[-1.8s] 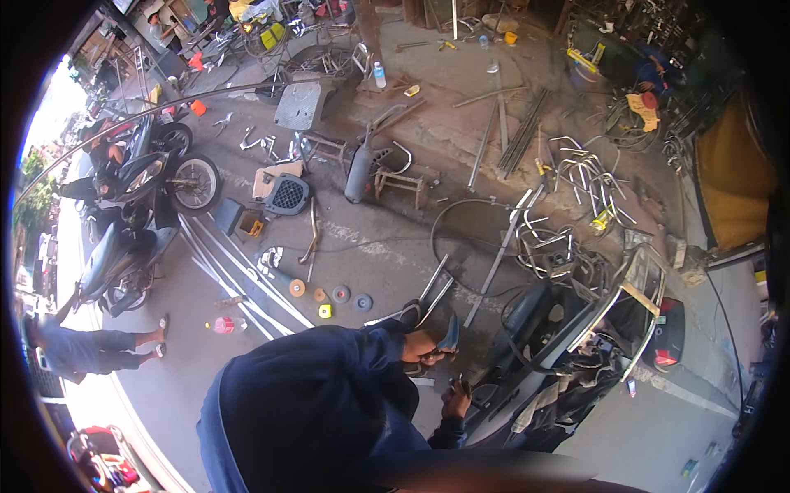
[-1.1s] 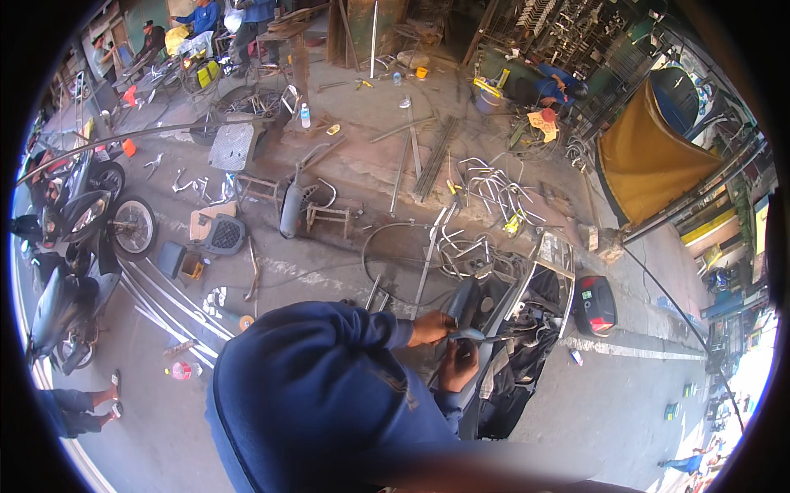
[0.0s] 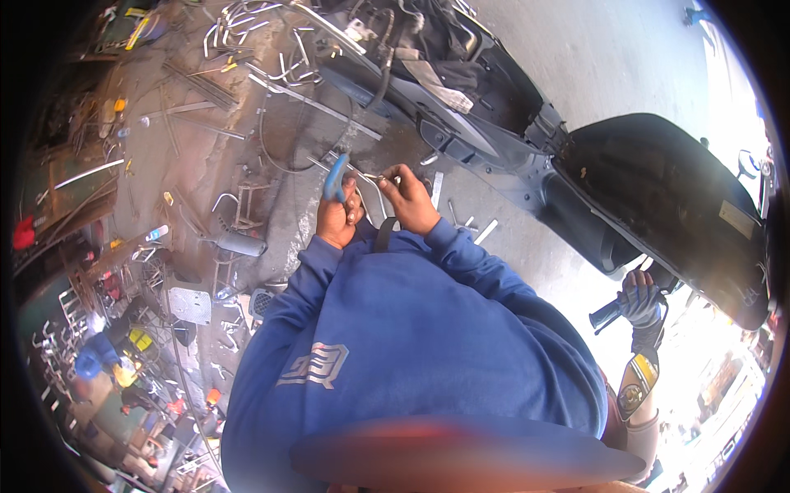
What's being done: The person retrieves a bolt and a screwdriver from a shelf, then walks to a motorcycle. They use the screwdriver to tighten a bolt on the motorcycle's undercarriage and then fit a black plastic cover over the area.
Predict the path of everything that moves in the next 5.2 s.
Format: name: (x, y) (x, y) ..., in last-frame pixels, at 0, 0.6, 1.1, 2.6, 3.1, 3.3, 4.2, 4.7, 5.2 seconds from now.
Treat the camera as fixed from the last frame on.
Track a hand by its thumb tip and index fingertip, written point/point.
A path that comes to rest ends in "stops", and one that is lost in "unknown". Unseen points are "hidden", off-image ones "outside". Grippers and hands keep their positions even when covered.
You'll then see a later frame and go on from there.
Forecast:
blue T-handle wrench: (336, 180) (394, 188) (388, 213) (341, 211) (340, 209) (347, 201) (391, 209) (431, 192) (470, 184)
silver bolt: (374, 177) hidden hidden (449, 147) (451, 149) (452, 151) (441, 143) stops
left hand: (350, 179)/(360, 174) (378, 178)/(378, 185) (386, 216)/(389, 220) (340, 219)/(344, 222) (337, 216)/(342, 218) (342, 208)/(344, 211) (381, 209)/(378, 215) (426, 193)/(421, 200) (444, 153)/(450, 160)
right hand: (383, 181)/(387, 177) (398, 205)/(400, 204) (447, 145)/(449, 146) (450, 148)/(456, 155) (453, 149)/(457, 158) (455, 151)/(457, 159) (442, 143)/(446, 152) (440, 197)/(439, 180) (472, 184)/(474, 171)

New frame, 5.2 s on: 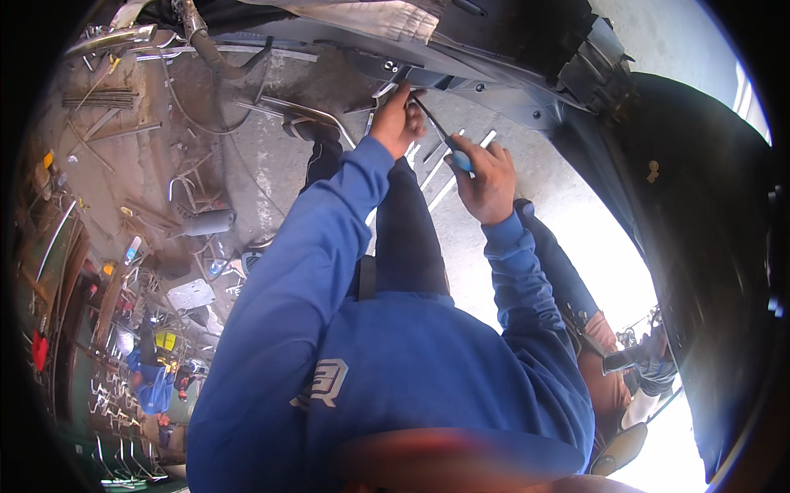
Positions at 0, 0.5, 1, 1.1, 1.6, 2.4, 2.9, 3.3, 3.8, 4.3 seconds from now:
blue T-handle wrench: (452, 147) (439, 126) (470, 112) (468, 96) (480, 97) (478, 97) (496, 99) (484, 97) (480, 98) (488, 104)
left hand: (403, 88)/(414, 98) (405, 74)/(421, 80) (451, 75)/(457, 83) (453, 72)/(458, 86) (457, 68)/(460, 89) (457, 65)/(457, 77) (463, 67)/(463, 78) (462, 60)/(465, 71) (465, 58)/(470, 70) (469, 71)/(465, 80)
right hand: (454, 159)/(455, 138) (451, 148)/(443, 117) (465, 113)/(456, 127) (464, 135)/(460, 124) (455, 157)/(450, 130) (460, 132)/(462, 72) (500, 90)/(499, 93) (475, 115)/(475, 88) (474, 81)/(457, 90) (479, 119)/(490, 85)

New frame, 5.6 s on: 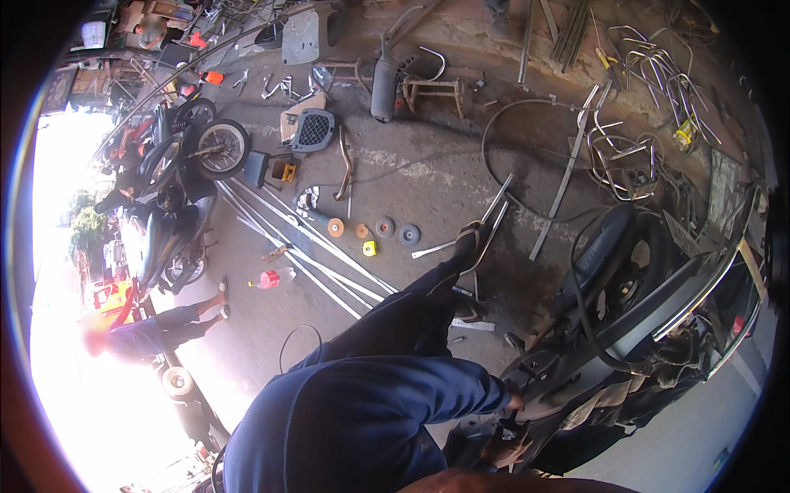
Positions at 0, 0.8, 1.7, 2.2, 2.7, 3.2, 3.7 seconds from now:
right hand: (504, 427)/(528, 424) (512, 425)/(533, 424) (499, 425)/(525, 422) (514, 424)/(512, 416) (511, 425)/(523, 426) (502, 423)/(524, 429) (509, 427)/(510, 421)

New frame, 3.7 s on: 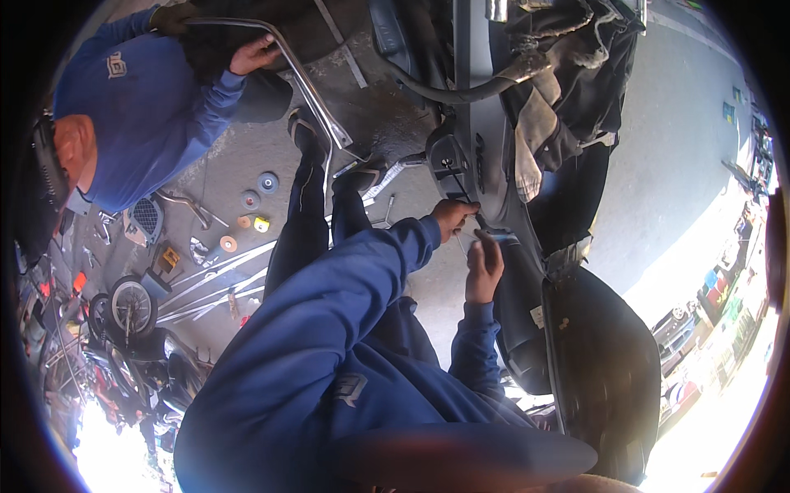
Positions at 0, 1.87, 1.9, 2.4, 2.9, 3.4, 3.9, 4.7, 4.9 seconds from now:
blue T-handle wrench: (491, 232) (472, 222) (474, 225) (472, 229) (469, 218) (466, 224) stops
left hand: (479, 207)/(474, 214) (467, 204)/(458, 209) (467, 205)/(458, 209) (465, 200)/(462, 209) (466, 204)/(459, 211) (469, 199)/(463, 207) (467, 198)/(463, 206) stops
right hand: (480, 244)/(477, 236) (448, 260)/(461, 232) (447, 260)/(459, 230) (444, 264)/(449, 240) (451, 254)/(462, 221) (449, 259)/(453, 229) (471, 253)/(487, 224) (455, 265)/(460, 232) (467, 259)/(481, 230)

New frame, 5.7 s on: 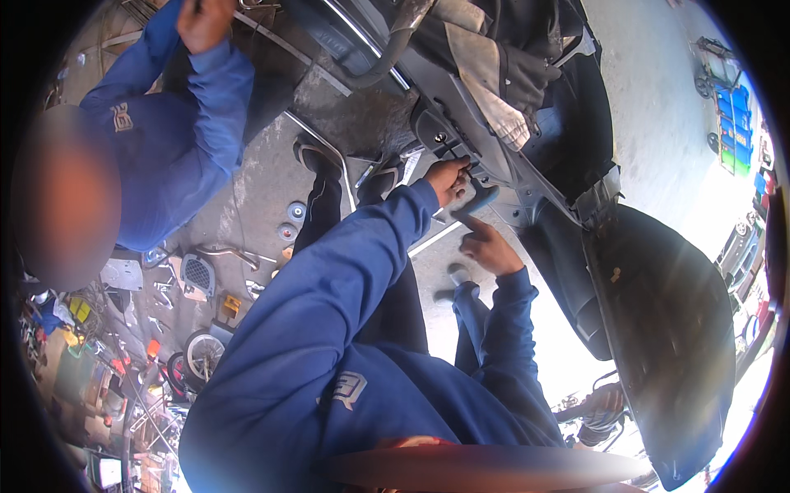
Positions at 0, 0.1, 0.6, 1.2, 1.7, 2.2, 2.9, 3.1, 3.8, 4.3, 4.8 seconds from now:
blue T-handle wrench: (476, 198) (481, 190) (486, 193) (491, 188) (487, 192) (492, 188) (485, 193) (486, 194) (497, 239) (394, 255) (436, 204)
handful of bolts: hidden hidden hidden hidden hidden hidden hidden hidden hidden (347, 193) (426, 179)
left hand: (470, 158)/(469, 167) (469, 158)/(467, 168) (468, 160)/(467, 169) (469, 158)/(467, 168) (467, 156)/(471, 166) (447, 154)/(452, 163) (422, 103)/(425, 95) (398, 127)/(400, 119) (292, 183)/(296, 190) (347, 186)/(356, 186) (432, 167)/(431, 176)
right hand: (477, 235)/(475, 197) (485, 227)/(490, 187) (483, 226)/(488, 189) (496, 218)/(507, 176) (482, 202)/(497, 206) (485, 191)/(495, 191) (496, 181)/(503, 180) (495, 183)/(505, 184) (509, 223)/(511, 218) (399, 255)/(394, 253) (437, 204)/(440, 206)

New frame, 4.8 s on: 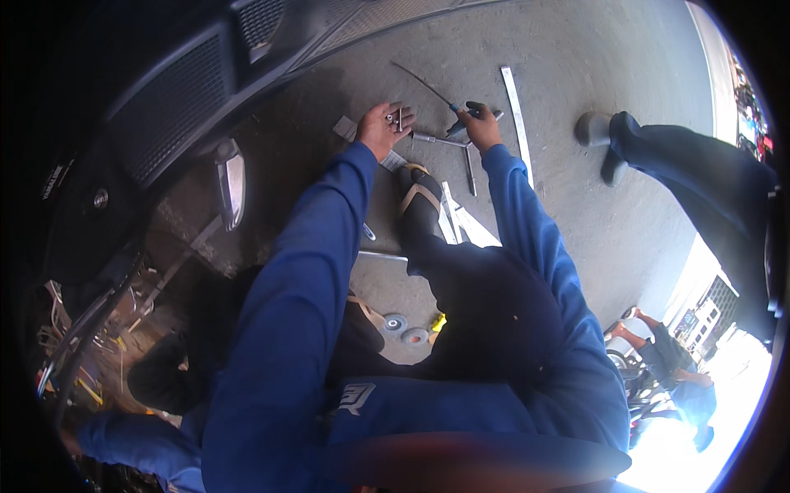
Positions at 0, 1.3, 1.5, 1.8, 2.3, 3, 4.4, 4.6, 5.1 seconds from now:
L-shaped metal bracket: hidden (333, 193) (344, 226) (209, 321) (129, 398) (70, 217) (84, 261) (72, 247) (71, 282)
handful of bolts: (396, 120) (418, 124) (418, 124) (418, 124) hidden hidden hidden hidden hidden
left hand: (384, 101)/(404, 106) (339, 212)/(323, 207) (342, 218)/(336, 210) (234, 298)/(240, 273) (133, 368)/(112, 343) (47, 241)/(53, 219) (67, 269)/(82, 242) (96, 224)/(93, 198) (95, 256)/(81, 220)
right hand: (459, 111)/(468, 107) (432, 125)/(422, 124) (440, 121)/(432, 127) (305, 234)/(283, 183) (170, 247)/(100, 196) (194, 266)/(114, 234) (203, 252)/(119, 222) (198, 259)/(120, 220) (189, 276)/(116, 242)

